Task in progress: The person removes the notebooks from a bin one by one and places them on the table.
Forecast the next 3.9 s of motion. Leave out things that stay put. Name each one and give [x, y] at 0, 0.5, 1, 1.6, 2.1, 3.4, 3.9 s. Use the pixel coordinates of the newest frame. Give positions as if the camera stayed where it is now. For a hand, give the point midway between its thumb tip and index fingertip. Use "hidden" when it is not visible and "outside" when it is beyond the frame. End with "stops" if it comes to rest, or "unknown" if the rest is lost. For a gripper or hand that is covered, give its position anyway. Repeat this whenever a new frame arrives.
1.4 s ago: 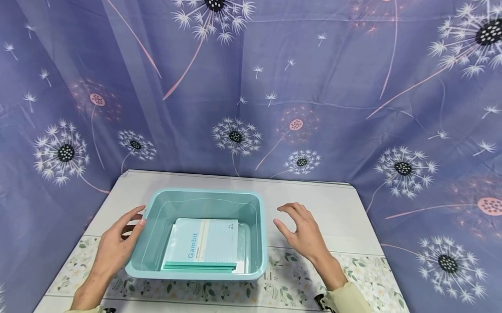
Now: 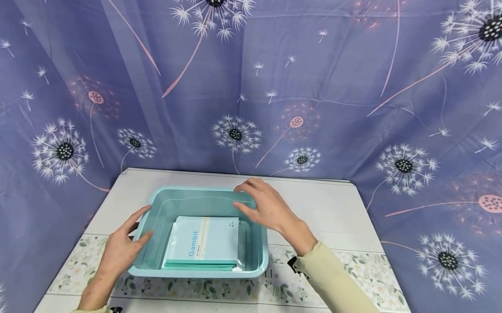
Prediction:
light blue Gambit notebook: [204, 240] [204, 240] [204, 240] [204, 240] [204, 240] [216, 236] [213, 235]
right hand: [237, 198] [220, 196] [205, 200] [182, 225] [181, 249] [180, 256] [172, 246]

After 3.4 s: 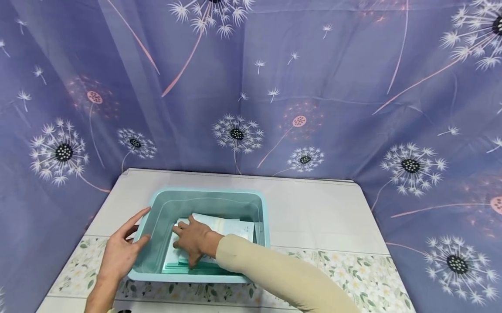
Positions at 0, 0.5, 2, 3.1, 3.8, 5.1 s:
light blue Gambit notebook: [217, 238] [214, 238] [317, 202] [331, 231] stops
right hand: [181, 258] [172, 248] [306, 159] [308, 190] [250, 187] [183, 238]

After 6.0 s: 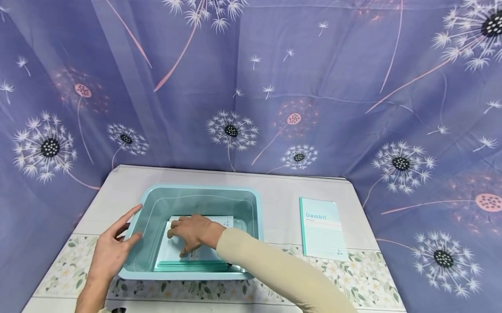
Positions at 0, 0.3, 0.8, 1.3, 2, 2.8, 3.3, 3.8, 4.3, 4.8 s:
light blue Gambit notebook: [198, 243] [198, 243] [202, 238] [211, 236] [199, 230] [251, 187] [305, 221] [334, 256] [330, 267] [329, 268]
right hand: [176, 248] [176, 252] [173, 258] [177, 255] [169, 224] [245, 145] [296, 174] [319, 217] [312, 230] [280, 192]

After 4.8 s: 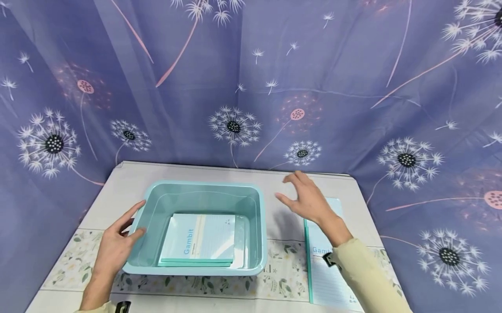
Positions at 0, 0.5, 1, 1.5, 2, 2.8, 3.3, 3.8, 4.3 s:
light blue Gambit notebook: [198, 237] [198, 237] [198, 237] [198, 237] [198, 237] [213, 236] [208, 232] [221, 206] [275, 178]
right hand: [283, 189] [220, 192] [187, 210] [180, 234] [178, 252] [181, 256] [173, 242] [202, 176] [269, 133]

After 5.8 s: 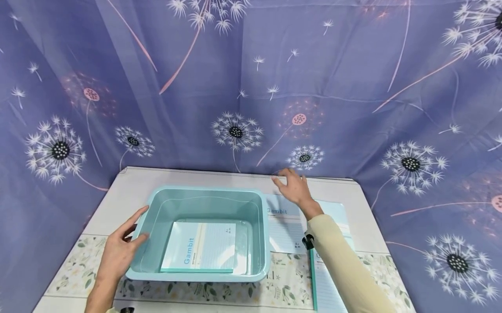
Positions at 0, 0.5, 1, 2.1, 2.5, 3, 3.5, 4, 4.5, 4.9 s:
light blue Gambit notebook: [200, 247] [200, 247] [200, 247] [200, 247] [200, 247] [200, 246] [215, 243] [216, 241] [212, 237] [207, 220]
right hand: [277, 176] [246, 179] [202, 207] [188, 250] [182, 257] [176, 264] [183, 258] [182, 254] [179, 244] [184, 200]

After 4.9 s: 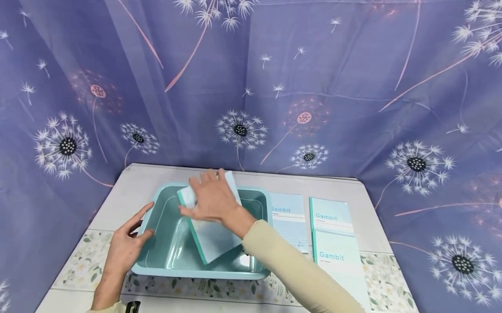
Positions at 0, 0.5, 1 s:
light blue Gambit notebook: [213, 217] [267, 183] [307, 214]
right hand: [189, 197] [257, 145] [300, 168]

